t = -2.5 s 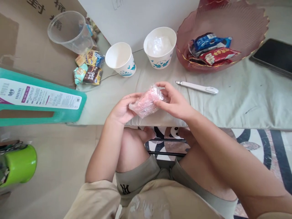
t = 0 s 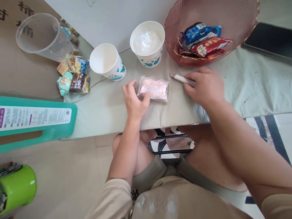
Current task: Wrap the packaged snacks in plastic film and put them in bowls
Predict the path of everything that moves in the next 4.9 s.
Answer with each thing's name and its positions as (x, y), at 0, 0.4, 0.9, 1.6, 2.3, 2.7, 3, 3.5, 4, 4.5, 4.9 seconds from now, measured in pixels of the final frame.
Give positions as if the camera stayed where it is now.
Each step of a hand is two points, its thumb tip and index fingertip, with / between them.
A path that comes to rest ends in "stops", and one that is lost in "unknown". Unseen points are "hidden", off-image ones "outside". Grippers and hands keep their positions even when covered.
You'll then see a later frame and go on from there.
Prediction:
pink snack packet: (154, 89) (156, 92) (163, 96) (149, 101) (149, 101) (149, 101) (149, 101) (149, 101) (149, 101) (160, 90) (202, 6)
clear plastic film: (154, 89) (155, 92) (153, 95) (148, 97) (149, 112) (150, 111) (148, 111) (143, 100) (152, 103) stops
left hand: (150, 92)/(138, 82) (148, 91)/(148, 89) (128, 88)/(125, 92) (122, 88)/(122, 89) (131, 116)/(134, 114) (123, 95)/(108, 84) (114, 89)/(113, 88) (110, 85)/(112, 90) (136, 110)/(139, 95) (136, 104)/(138, 93) (136, 104)/(138, 93)
right hand: (183, 83)/(183, 80) (168, 93)/(162, 83) (182, 87)/(176, 90) (174, 93)/(173, 95) (174, 109)/(172, 112) (170, 100)/(161, 90) (167, 94)/(160, 89) (153, 88)/(147, 69) (151, 106)/(147, 95) (157, 101)/(158, 90) (189, 23)/outside

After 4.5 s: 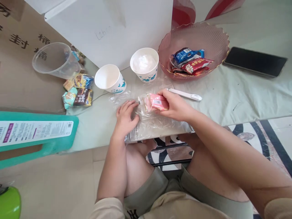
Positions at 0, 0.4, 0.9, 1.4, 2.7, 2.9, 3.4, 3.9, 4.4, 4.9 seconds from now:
pink snack packet: (158, 102) (186, 41) (179, 58) stops
clear plastic film: (153, 116) (153, 116) (151, 114) (163, 120) (152, 128) (151, 127) (154, 122) (150, 122) (149, 119) (150, 118)
left hand: (136, 115)/(138, 105) (136, 114)/(138, 105) (130, 114)/(131, 106) (158, 150)/(160, 144) (127, 129)/(122, 133) (123, 127)/(118, 130) (131, 123)/(123, 122) (127, 122)/(120, 120) (125, 117)/(118, 121) (124, 110)/(123, 112)
right hand: (156, 112)/(156, 102) (177, 51)/(194, 34) (177, 132)/(171, 129) (189, 121)/(192, 124) (183, 111)/(189, 109) (178, 125)/(182, 119) (182, 102)/(188, 100) (170, 104)/(176, 105) (172, 107)/(174, 108) (178, 105)/(178, 105)

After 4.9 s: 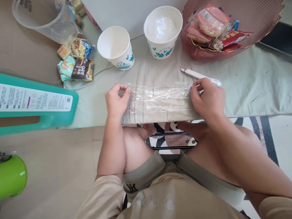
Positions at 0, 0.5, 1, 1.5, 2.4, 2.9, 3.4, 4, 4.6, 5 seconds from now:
clear plastic film: (160, 99) (160, 98) (158, 109) (167, 88) (170, 86) (170, 98) (168, 97) (167, 86) (164, 93) (164, 93)
left hand: (129, 89)/(128, 90) (131, 83)/(127, 79) (141, 88)/(139, 85) (111, 64)/(129, 71) (161, 87)/(157, 87) (158, 84)/(151, 78) (143, 77)/(146, 84) (160, 89)/(157, 79) (157, 85)/(152, 84) (155, 87)/(151, 85)
right hand: (191, 88)/(192, 88) (191, 86)/(191, 75) (158, 111)/(149, 82) (170, 85)/(175, 86) (176, 80)/(173, 84) (175, 83)/(176, 84) (188, 74)/(184, 57) (173, 80)/(175, 67) (173, 86)/(177, 85) (178, 86)/(176, 91)

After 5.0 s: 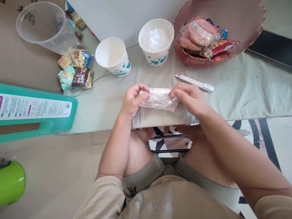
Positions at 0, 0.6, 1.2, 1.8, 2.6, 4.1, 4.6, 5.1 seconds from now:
clear plastic film: (159, 99) (159, 100) (160, 94) (158, 92) (153, 28) hidden hidden hidden
white paper bowl with teal pattern: (156, 42) (156, 42) (156, 42) (156, 42) (156, 42) outside outside outside
left hand: (150, 93)/(147, 92) (153, 93)/(156, 84) (158, 96)/(155, 96) (157, 99)/(152, 91) (154, 36)/(157, 29) outside (277, 5)/(277, 12) (168, 84)/(173, 80)
right hand: (171, 92)/(171, 97) (157, 107)/(158, 106) (161, 96)/(160, 93) (157, 99)/(163, 86) (177, 72)/(179, 62) outside (282, 14)/(287, 2) unknown

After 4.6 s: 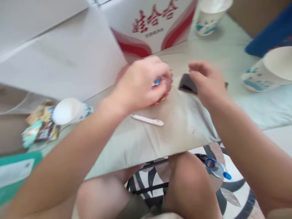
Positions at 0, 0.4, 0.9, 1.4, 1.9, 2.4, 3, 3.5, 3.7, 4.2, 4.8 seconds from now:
white utility knife: (148, 120) (148, 120) (148, 120) (148, 120) (140, 121) (122, 135) (118, 140) (139, 125) (144, 122) (140, 131) (140, 131)
brown and yellow snack packet: (47, 131) (47, 131) (49, 135) (52, 142) (97, 131) (108, 127) (103, 132) (107, 129) (109, 129) (118, 137) (115, 139)
clear plastic film: (47, 131) (47, 131) (49, 135) (55, 142) (100, 131) (113, 127) (107, 130) (109, 128) (111, 128) (111, 136) (114, 137)
left hand: (162, 84)/(167, 84) (113, 138)/(116, 135) (64, 139)/(44, 136) (41, 153)/(47, 143) (92, 140)/(95, 132) (110, 132)/(105, 118) (100, 141)/(101, 120) (108, 132)/(99, 122) (113, 134)/(104, 125) (99, 130)/(98, 128) (92, 139)/(88, 132)

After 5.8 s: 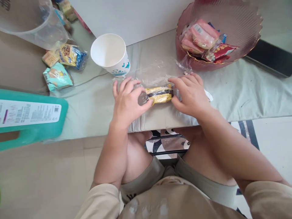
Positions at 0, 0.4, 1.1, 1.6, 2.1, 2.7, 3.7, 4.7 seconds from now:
brown and yellow snack packet: (159, 95) (159, 95) (159, 95) (159, 95) (158, 97) (158, 99) (226, 18) (203, 49)
clear plastic film: (157, 82) (158, 92) (154, 107) (153, 102) (148, 98) (148, 98) (148, 98) (148, 104)
left hand: (150, 101)/(146, 96) (137, 113)/(133, 116) (137, 112)/(133, 117) (128, 95)/(124, 94) (125, 98)/(120, 92) (135, 105)/(143, 91) (144, 82)/(150, 82) (116, 87)/(114, 83)
right hand: (173, 96)/(165, 83) (184, 107)/(184, 110) (183, 110)/(175, 100) (172, 105)/(164, 96) (164, 104)/(156, 89) (164, 106)/(157, 92) (226, 30)/(217, 48) (168, 108)/(162, 97)

